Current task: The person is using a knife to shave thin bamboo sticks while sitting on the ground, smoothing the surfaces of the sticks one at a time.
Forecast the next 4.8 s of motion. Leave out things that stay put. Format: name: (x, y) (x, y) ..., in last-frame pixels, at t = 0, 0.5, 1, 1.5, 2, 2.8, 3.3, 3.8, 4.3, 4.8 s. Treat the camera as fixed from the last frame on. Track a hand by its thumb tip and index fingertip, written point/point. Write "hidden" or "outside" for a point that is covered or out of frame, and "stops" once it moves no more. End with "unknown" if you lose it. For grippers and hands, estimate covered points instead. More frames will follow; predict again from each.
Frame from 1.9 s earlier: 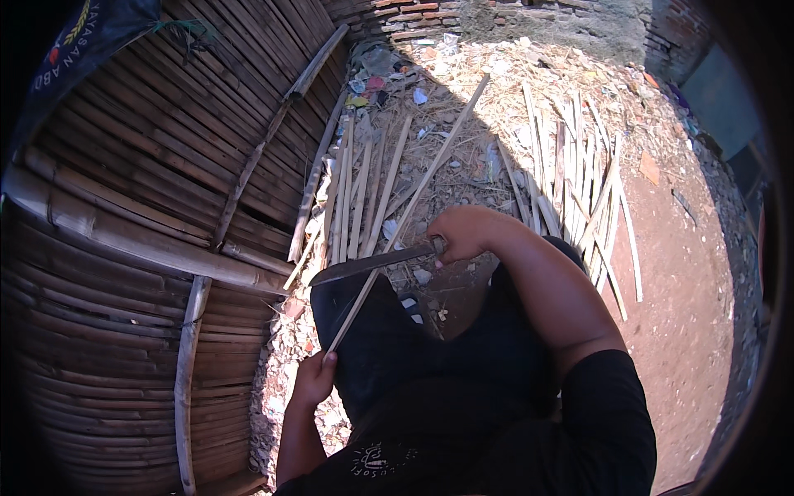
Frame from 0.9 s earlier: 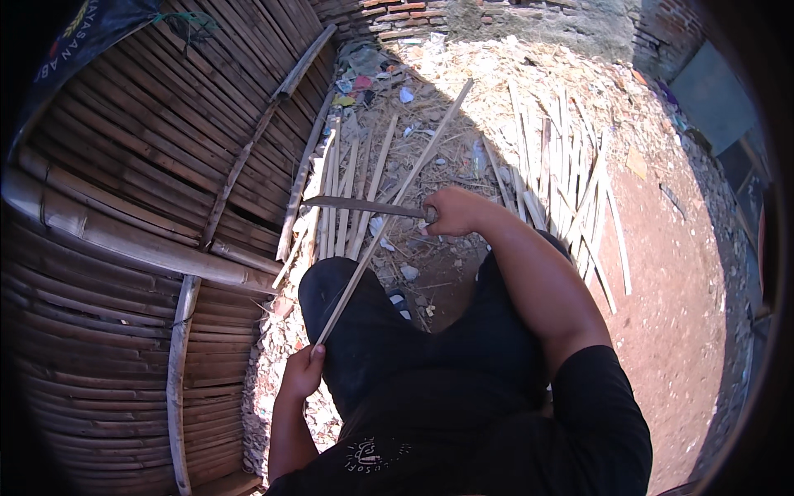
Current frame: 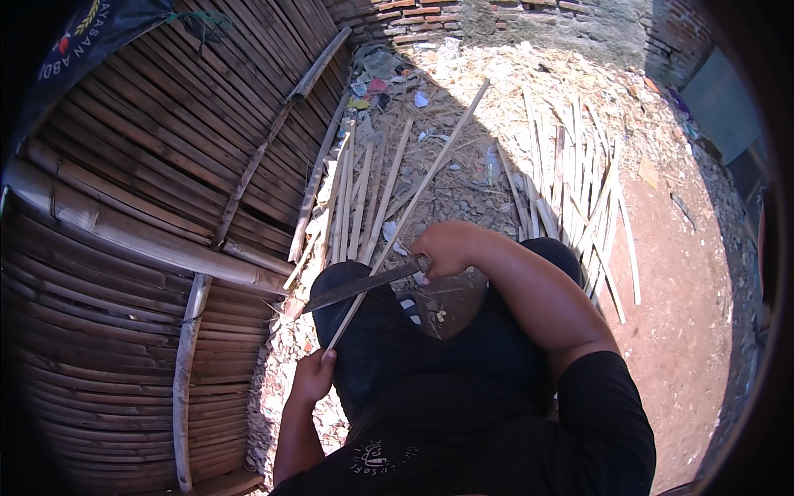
long-bladed knife: (366, 284) (377, 232) (412, 162) (401, 191) (369, 285) (382, 237) (366, 273) (396, 180) (426, 155) (379, 234)
right hand: (429, 276)/(426, 253) (442, 251)/(438, 227) (456, 210)/(464, 192) (452, 230)/(455, 204) (434, 280)/(425, 253) (445, 252)/(442, 227) (430, 273)/(428, 250) (447, 224)/(450, 200) (465, 202)/(476, 182) (440, 247)/(442, 223)

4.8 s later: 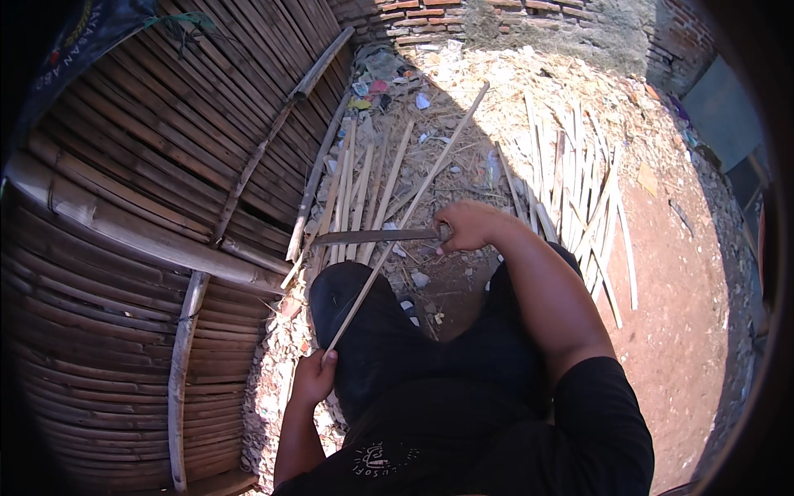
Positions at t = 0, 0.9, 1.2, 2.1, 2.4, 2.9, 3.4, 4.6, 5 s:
long-bladed knife: (381, 236) (420, 157) (372, 247) (364, 276) (441, 159) (375, 255) (377, 246) (435, 149) (369, 276)
right hand: (442, 250)/(444, 226) (462, 205)/(473, 187) (437, 261)/(436, 240) (428, 275)/(427, 255) (460, 204)/(474, 186) (439, 261)/(438, 239) (441, 261)/(438, 239) (468, 204)/(478, 187) (436, 274)/(432, 253)

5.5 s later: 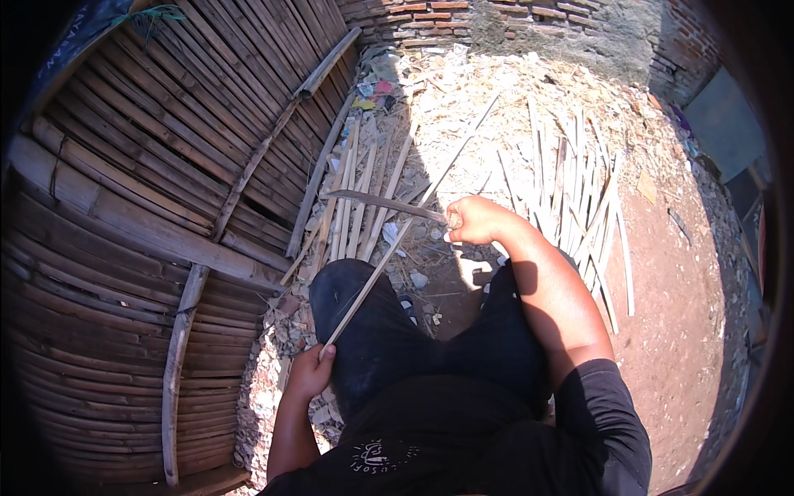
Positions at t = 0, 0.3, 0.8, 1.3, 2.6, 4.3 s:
long-bladed knife: (393, 205) (378, 253) (384, 234) (442, 150) (428, 162) (407, 187)
right hand: (452, 241)/(453, 222) (444, 263)/(438, 243) (444, 254)/(445, 234) (471, 203)/(480, 184) (466, 212)/(473, 193) (458, 228)/(463, 207)

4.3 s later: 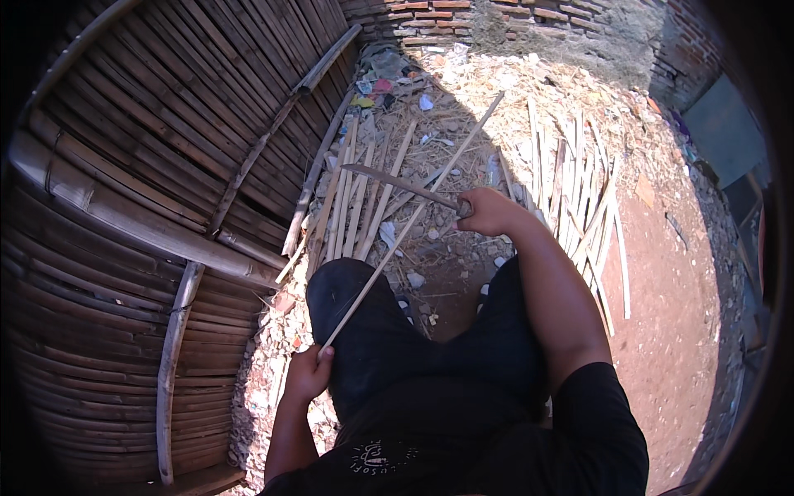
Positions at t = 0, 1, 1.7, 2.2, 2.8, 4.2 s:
long-bladed knife: (407, 186) (370, 271) (367, 273) (382, 219) (390, 227) (371, 263)
thin bamboo stick: (413, 219) (411, 219) (412, 219) (413, 220) (408, 223) (415, 237)
left hand: (332, 349)/(324, 363) (331, 349)/(323, 363) (329, 348)/(323, 363) (328, 350)/(323, 363) (321, 365)/(322, 383) (329, 362)/(320, 366)
right hand: (457, 229)/(462, 207) (436, 275)/(431, 253) (435, 275)/(429, 253) (445, 249)/(446, 227) (454, 255)/(454, 231) (435, 272)/(436, 248)

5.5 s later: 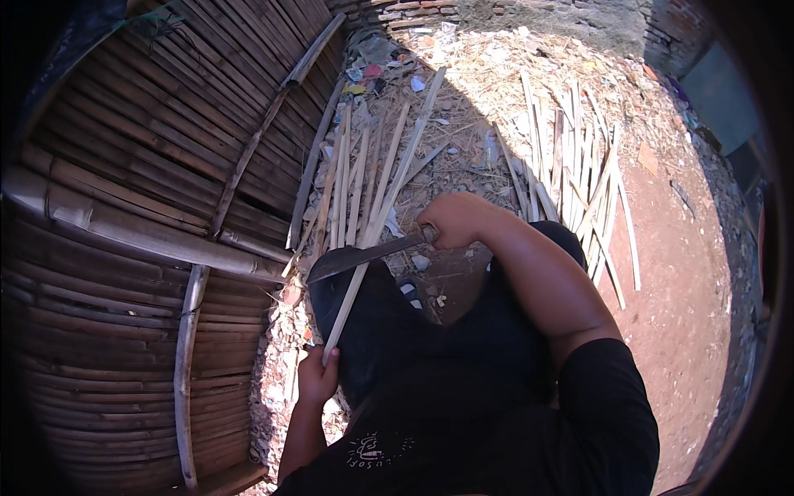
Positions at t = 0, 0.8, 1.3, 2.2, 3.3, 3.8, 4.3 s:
long-bladed knife: (371, 254) (393, 167) (395, 168) (373, 232) (414, 146) (395, 177) (371, 265)
right hand: (437, 242)/(433, 223) (448, 211)/(445, 191) (448, 209)/(450, 188) (438, 244)/(434, 222) (456, 194)/(464, 173) (451, 214)/(449, 189) (436, 256)/(430, 234)

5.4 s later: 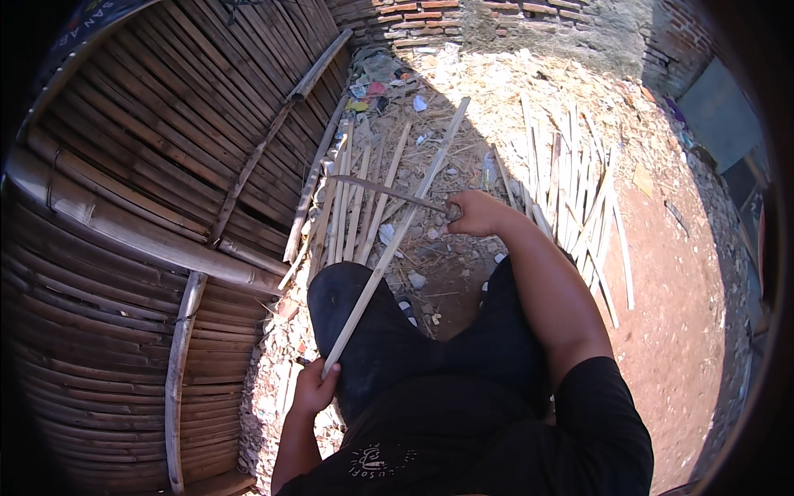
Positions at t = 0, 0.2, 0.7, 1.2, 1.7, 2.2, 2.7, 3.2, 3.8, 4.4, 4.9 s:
long-bladed knife: (395, 193) (371, 267) (384, 215) (433, 174) (393, 209) (369, 272) (380, 232) (414, 177) (411, 182) (399, 201) (368, 283)
right hand: (450, 234)/(451, 211) (437, 272)/(430, 247) (445, 246)/(443, 223) (457, 216)/(465, 195) (447, 241)/(448, 219) (432, 274)/(425, 252) (442, 256)/(439, 234) (453, 220)/(460, 198) (452, 228)/(455, 203) (450, 239)/(452, 217) (433, 280)/(427, 256)

